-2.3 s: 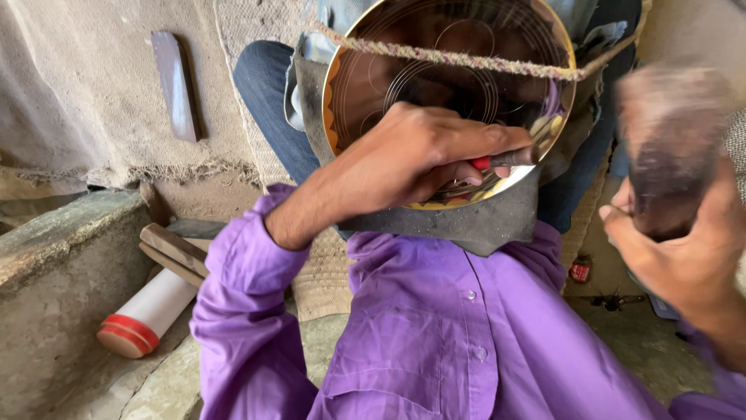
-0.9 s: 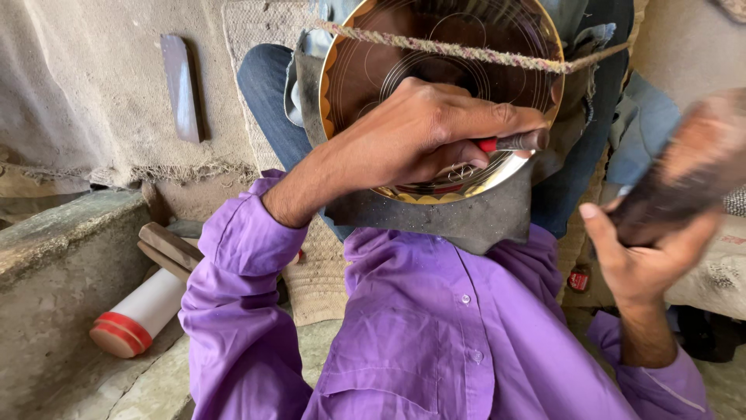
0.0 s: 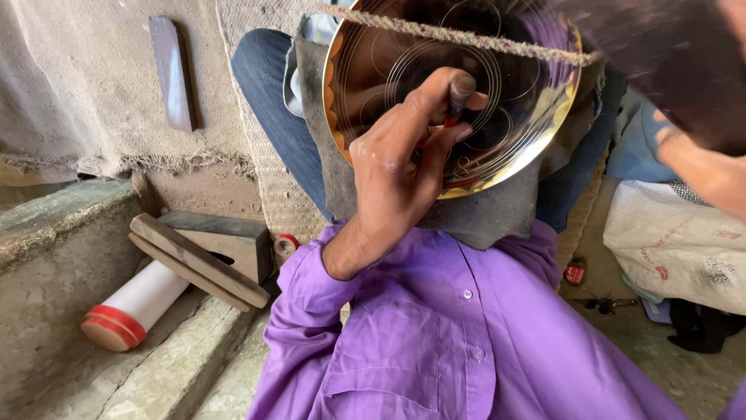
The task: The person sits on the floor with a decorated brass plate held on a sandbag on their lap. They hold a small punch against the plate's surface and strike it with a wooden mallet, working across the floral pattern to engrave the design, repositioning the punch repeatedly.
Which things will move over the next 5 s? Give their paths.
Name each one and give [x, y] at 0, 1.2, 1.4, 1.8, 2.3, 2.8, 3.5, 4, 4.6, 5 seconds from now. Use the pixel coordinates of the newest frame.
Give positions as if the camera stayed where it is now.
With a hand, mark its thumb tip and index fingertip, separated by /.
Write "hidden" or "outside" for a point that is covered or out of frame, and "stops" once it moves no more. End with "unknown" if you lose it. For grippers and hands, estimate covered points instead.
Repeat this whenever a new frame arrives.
metal punch with red band: [457, 103] [505, 123] [521, 134] [525, 184] [519, 160] [478, 108] [426, 110] [494, 117] [518, 169] [502, 202]
dark wooden mallet: [670, 64] [685, 99] [674, 147] [629, 229] [596, 183] [668, 76] [559, 84] [698, 217] [636, 199] [569, 240]
left hand: [459, 122]/[456, 79] [492, 149]/[521, 86] [504, 160]/[548, 104] [490, 191]/[562, 177] [491, 174]/[562, 145] [462, 133]/[483, 84] [446, 124]/[418, 78] [485, 143]/[511, 81] [487, 184]/[554, 151] [480, 208]/[541, 214]
right hand: [679, 129]/[639, 63] [653, 187]/[664, 170] [638, 213]/[684, 176] [581, 219]/[638, 224] [593, 201]/[653, 193] [623, 161]/[641, 104] [670, 111]/[600, 46] [703, 191]/[709, 195] [583, 218]/[656, 191] [561, 222]/[600, 227]

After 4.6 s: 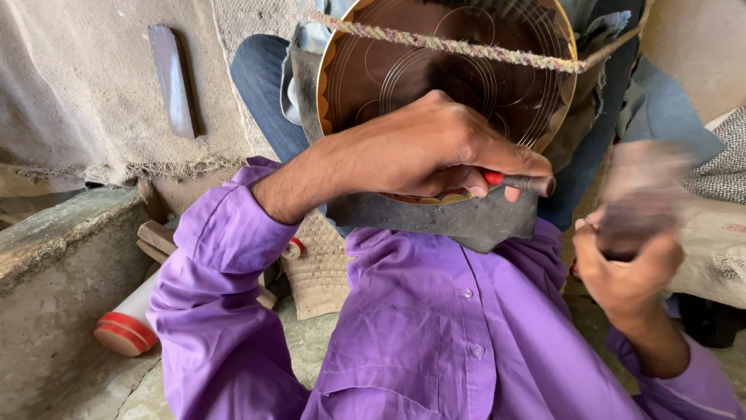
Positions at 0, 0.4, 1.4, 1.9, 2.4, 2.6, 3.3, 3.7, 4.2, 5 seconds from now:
metal punch with red band: [515, 181] [499, 213] [485, 121] [506, 148] [431, 119] [408, 133] [381, 132] [417, 118] [445, 101] [504, 184]
dark wooden mallet: [639, 203] [571, 245] [618, 196] [692, 185] [562, 100] [540, 97] [474, 67] [523, 59] [575, 99] [579, 209]
left hand: [484, 196]/[550, 163] [478, 219]/[539, 225] [473, 158]/[506, 96] [478, 170]/[537, 120] [438, 137]/[431, 99] [424, 143]/[399, 109] [407, 134]/[369, 116] [429, 135]/[411, 94] [450, 128]/[453, 78] [473, 194]/[546, 176]
right hand: [586, 222]/[658, 197] [563, 226]/[601, 232] [565, 220]/[644, 195] [610, 209]/[677, 171] [644, 149]/[615, 74] [654, 120]/[579, 73] [625, 90]/[566, 39] [606, 93]/[546, 14] [647, 154]/[636, 75] [584, 226]/[620, 221]

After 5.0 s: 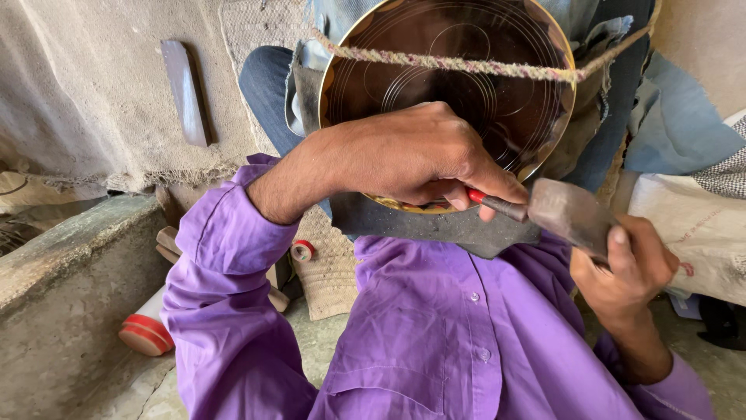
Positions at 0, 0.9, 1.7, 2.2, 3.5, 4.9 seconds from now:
metal punch with red band: [495, 203] [403, 140] [438, 139] [476, 148] [423, 133] [400, 86]
dark wooden mallet: [578, 219] [547, 93] [559, 103] [596, 159] [560, 102] [593, 113]
left hand: [466, 212]/[536, 196] [418, 152]/[403, 119] [435, 155]/[434, 117] [455, 173]/[495, 128] [420, 150]/[417, 111] [402, 109]/[391, 69]
right hand: [586, 235]/[617, 234] [631, 153]/[592, 84] [622, 160]/[640, 74] [590, 217]/[637, 155] [602, 170]/[621, 95] [536, 185]/[644, 111]

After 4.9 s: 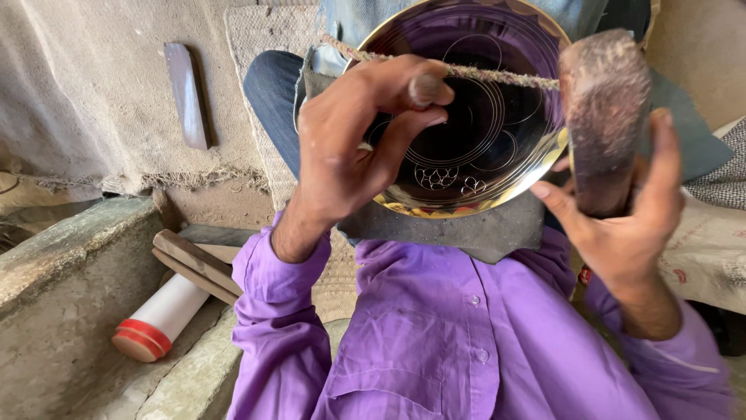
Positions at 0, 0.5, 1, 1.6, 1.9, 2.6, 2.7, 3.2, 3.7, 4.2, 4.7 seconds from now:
metal punch with red band: [427, 91] [400, 135] [449, 141] [516, 170] [522, 183] [520, 194] [524, 193] [500, 161] [456, 149] [378, 167] [379, 169]
dark wooden mallet: [604, 121] [686, 81] [692, 174] [698, 196] [703, 231] [602, 200] [667, 199] [634, 146] [575, 131] [504, 94] [455, 84]
left hand: [426, 113]/[421, 74] [425, 136]/[403, 112] [460, 170]/[454, 121] [492, 199]/[539, 138] [498, 208]/[554, 158] [495, 208]/[563, 177] [494, 209]/[562, 173] [478, 188]/[519, 129] [451, 174]/[456, 126] [408, 172]/[362, 157] [410, 170]/[364, 169]
right hand: [546, 191]/[655, 119] [570, 148]/[687, 66] [585, 168]/[684, 132] [605, 233]/[666, 217] [626, 240]/outside [613, 236]/[659, 221] [616, 234]/[694, 198] [623, 214]/[655, 151] [623, 183]/[631, 96] [584, 127]/[565, 61] [614, 125]/[525, 91]

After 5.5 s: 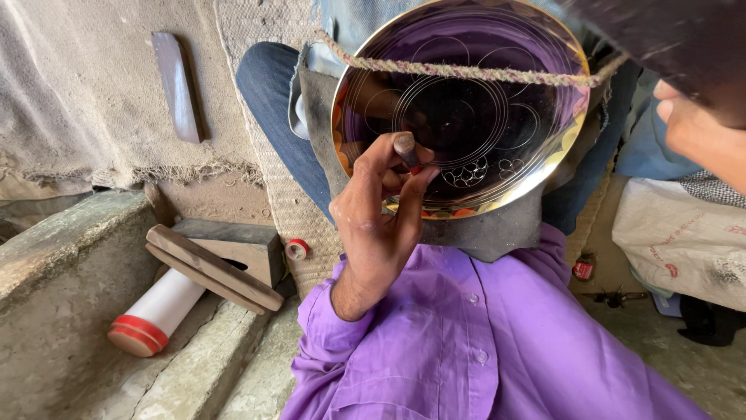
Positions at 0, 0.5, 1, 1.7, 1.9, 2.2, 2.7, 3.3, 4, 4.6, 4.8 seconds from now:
metal punch with red band: [409, 155] [424, 158] [438, 151] [496, 176] [494, 177] [472, 158] [403, 159] [402, 164] [441, 156] [504, 171] [516, 191]
dark wooden mallet: [676, 49] [542, 113] [584, 77] [702, 172] [634, 173] [594, 144] [558, 85] [517, 97] [557, 112] [614, 163] [608, 192]
left hand: [428, 167]/[401, 134] [436, 169]/[420, 128] [445, 174]/[438, 125] [468, 201]/[518, 152] [467, 203]/[519, 154] [449, 180]/[478, 135] [419, 172]/[400, 138] [432, 174]/[395, 152] [454, 175]/[438, 140] [482, 197]/[519, 141] [489, 215]/[537, 169]
right hand: [656, 127]/[585, 64] [641, 127]/[570, 70] [626, 157]/[605, 63] [616, 221]/[662, 202] [613, 227]/[638, 204] [614, 210]/[640, 124] [613, 148]/[576, 58] [635, 102]/[557, 74] [658, 141]/[596, 74] [623, 220]/[647, 156] [605, 228]/[650, 181]

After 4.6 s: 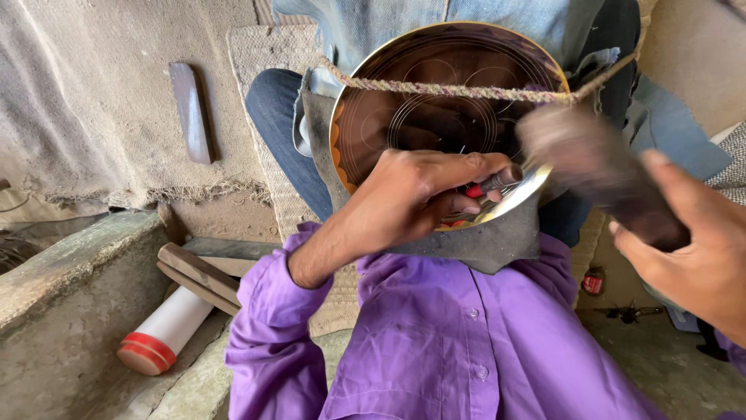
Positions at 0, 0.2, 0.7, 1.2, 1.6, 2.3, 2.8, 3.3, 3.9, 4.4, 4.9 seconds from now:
metal punch with red band: [492, 183] [504, 203] [503, 211] [497, 206] [446, 172] [387, 178] [416, 163] [447, 177] [418, 111] [380, 178] [402, 161]
dark wooden mallet: [604, 175] [600, 203] [674, 220] [579, 221] [553, 161] [495, 89] [535, 99] [547, 147] [580, 137] [659, 100] [684, 118]
left hand: [473, 209]/[504, 155] [480, 226]/[522, 181] [480, 227]/[534, 197] [464, 222]/[528, 192] [440, 188]/[452, 155] [416, 180]/[379, 165] [431, 180]/[409, 147] [450, 188]/[458, 145] [414, 131]/[415, 101] [406, 176]/[384, 159] [423, 176]/[401, 147]
right hand: [616, 230]/[634, 168] [599, 238]/[637, 192] [601, 255]/[679, 235] [585, 239]/[633, 220] [604, 206]/[611, 132] [620, 124]/[538, 83] [579, 131]/[549, 86] [614, 187]/[612, 103] [532, 211]/[618, 137] [578, 147]/[703, 56] [585, 151]/[698, 77]

